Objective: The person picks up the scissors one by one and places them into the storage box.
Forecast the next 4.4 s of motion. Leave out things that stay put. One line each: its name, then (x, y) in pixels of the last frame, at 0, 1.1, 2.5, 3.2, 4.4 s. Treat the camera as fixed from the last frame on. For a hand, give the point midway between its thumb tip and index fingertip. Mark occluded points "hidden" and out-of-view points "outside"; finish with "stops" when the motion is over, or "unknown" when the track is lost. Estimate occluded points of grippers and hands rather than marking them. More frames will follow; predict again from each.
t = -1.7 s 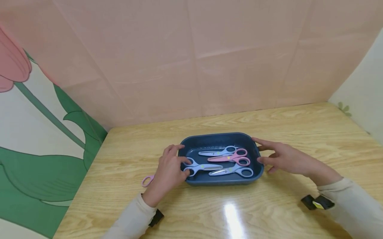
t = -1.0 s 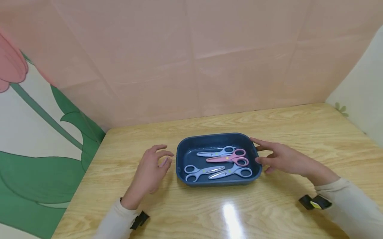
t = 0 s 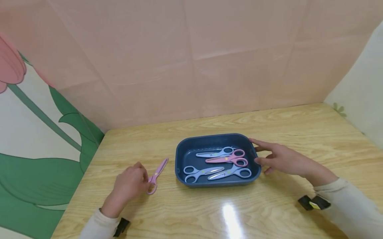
left hand: (156, 186) (158, 180) (159, 167) (160, 167) (160, 172)

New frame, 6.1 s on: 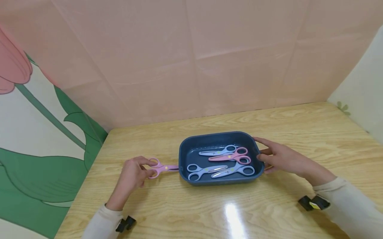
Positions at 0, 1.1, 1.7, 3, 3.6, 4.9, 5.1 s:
pink scissors: (164, 168) (159, 158) (159, 158) (159, 157) (158, 154) (182, 153) (184, 154)
left hand: (163, 169) (157, 161) (159, 160) (159, 160) (156, 158) (181, 155) (183, 155)

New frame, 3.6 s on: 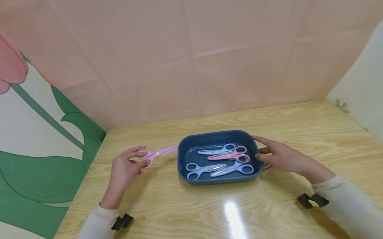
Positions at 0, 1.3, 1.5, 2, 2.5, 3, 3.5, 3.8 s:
pink scissors: (157, 154) (181, 152) (183, 153) (187, 156) (194, 154) (199, 152) (202, 152) (203, 153)
left hand: (155, 157) (180, 154) (182, 154) (186, 156) (193, 154) (197, 152) (199, 151) (201, 152)

